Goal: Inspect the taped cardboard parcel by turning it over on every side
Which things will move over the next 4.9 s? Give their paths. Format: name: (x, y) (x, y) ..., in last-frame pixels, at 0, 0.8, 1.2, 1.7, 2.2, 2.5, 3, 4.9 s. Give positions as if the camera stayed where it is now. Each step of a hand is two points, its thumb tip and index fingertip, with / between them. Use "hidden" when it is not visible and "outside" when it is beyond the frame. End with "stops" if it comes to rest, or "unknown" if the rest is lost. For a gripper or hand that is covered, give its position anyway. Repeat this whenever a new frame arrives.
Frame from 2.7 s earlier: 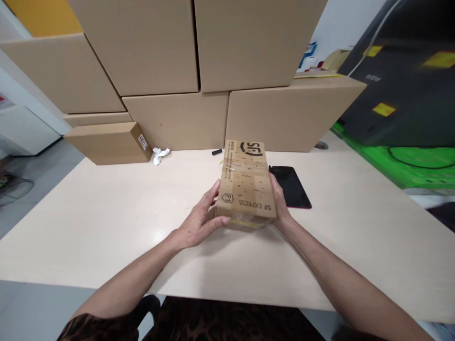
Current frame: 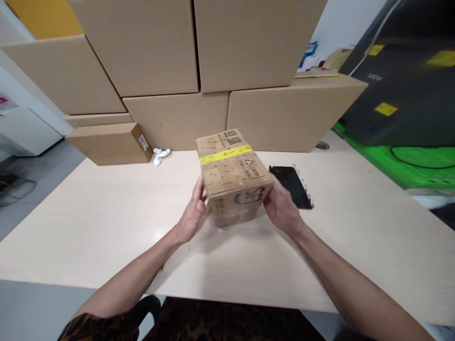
taped SF Express cardboard parcel: (232, 177) (218, 191) (221, 184) (230, 180) (246, 170) (242, 178) (217, 185) (232, 185)
left hand: (197, 198)/(207, 177) (189, 181)/(207, 175) (180, 174)/(207, 174) (209, 201)/(209, 174) (206, 200)/(199, 169) (199, 195)/(193, 167) (188, 191)/(168, 153) unknown
right hand: (271, 189)/(251, 168) (254, 178)/(243, 176) (254, 185)/(243, 174) (252, 193)/(247, 167) (261, 181)/(260, 159) (276, 169)/(271, 155) (261, 187)/(260, 155) (272, 158)/(240, 169)

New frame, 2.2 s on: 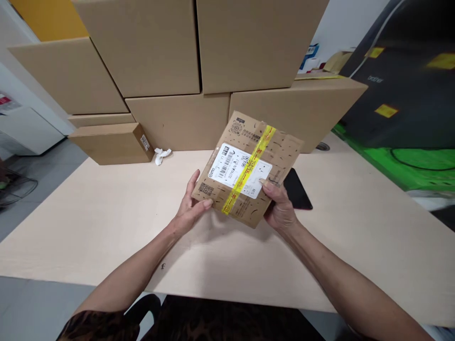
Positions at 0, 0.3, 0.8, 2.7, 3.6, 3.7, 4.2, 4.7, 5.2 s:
taped SF Express cardboard parcel: (247, 170) (243, 178) (218, 185) (233, 185) (232, 180) (236, 185) (239, 184) (232, 185) (225, 177)
left hand: (207, 199)/(200, 169) (200, 194)/(194, 166) (190, 191)/(170, 153) unknown
right hand: (261, 181)/(261, 159) (276, 169)/(272, 155) (261, 187)/(261, 155) (272, 158)/(241, 169) (258, 182)/(254, 186) (259, 178)/(250, 181) (262, 175)/(258, 181) (259, 172)/(257, 180) (274, 187)/(275, 187)

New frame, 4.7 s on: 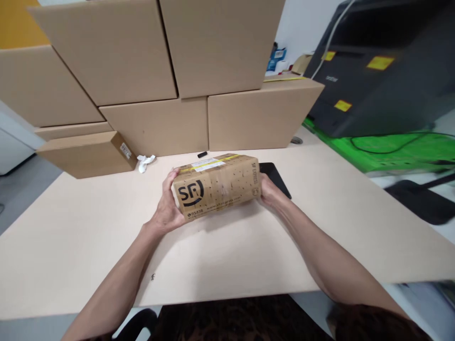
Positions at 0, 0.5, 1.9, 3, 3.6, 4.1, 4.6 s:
taped SF Express cardboard parcel: (217, 186) (210, 179) (209, 180) (214, 179) stops
black marker pen: hidden (257, 176) (308, 170) (211, 225) (246, 224) (237, 226) (237, 226)
left hand: (202, 220)/(175, 172) (197, 209)/(169, 167) (197, 209)/(167, 167) (195, 207)/(170, 168) stops
right hand: (241, 171)/(241, 178) (257, 184)/(258, 183) (313, 158)/(318, 167) (222, 204)/(214, 207) (255, 216)/(238, 217) (263, 186)/(267, 177) (259, 183)/(281, 170)

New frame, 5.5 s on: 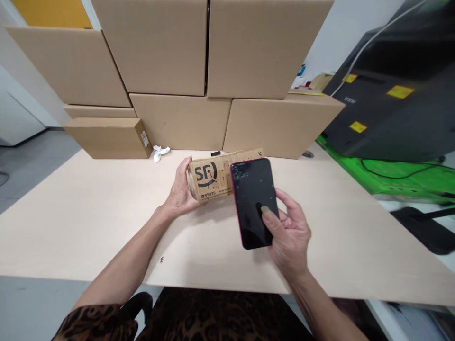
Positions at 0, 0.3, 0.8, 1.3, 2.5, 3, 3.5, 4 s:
black marker pen: (251, 220) (251, 220) (251, 220) (251, 220) (251, 220) (251, 220) (251, 220) (256, 196)
red-edged smartphone: (255, 203) (229, 203) (216, 194) (219, 195) (288, 190) (285, 190) (290, 191) (290, 191)
right hand: (262, 209)/(272, 191) (237, 210)/(246, 192) (226, 199)/(232, 183) (227, 198)/(233, 183) (287, 183)/(298, 188) (281, 192)/(292, 188) (280, 191)/(289, 187) (257, 201)/(253, 195)

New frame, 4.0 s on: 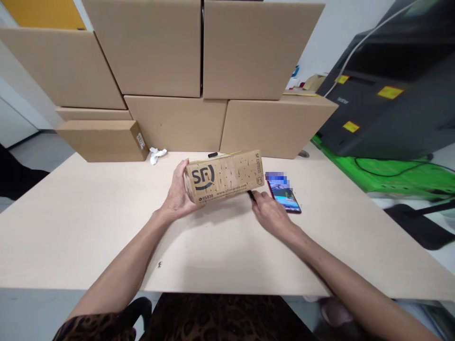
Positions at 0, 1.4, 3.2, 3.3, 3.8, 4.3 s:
taped SF Express cardboard parcel: (225, 177) (236, 182) (237, 174) (244, 173) (234, 177) (241, 182)
black marker pen: (253, 198) hidden (278, 198) stops
right hand: (255, 202)/(251, 196) (266, 178)/(261, 201) unknown

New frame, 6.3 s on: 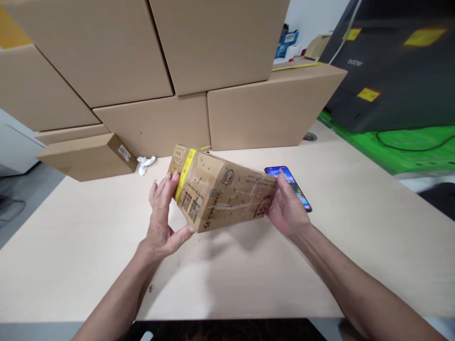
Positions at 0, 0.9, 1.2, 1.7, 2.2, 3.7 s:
taped SF Express cardboard parcel: (219, 189) (234, 172) (237, 172) (224, 181) (236, 181) (212, 193)
left hand: (194, 229)/(172, 181) (206, 206)/(210, 201) (192, 204)/(202, 193) (187, 207)/(195, 189) (180, 199)/(197, 194) (162, 186)/(157, 172)
right hand: (279, 169)/(250, 171) (266, 214)/(290, 169) (266, 200)/(287, 156) (283, 191)/(280, 160) (275, 190)/(280, 156) (256, 181)/(245, 189)

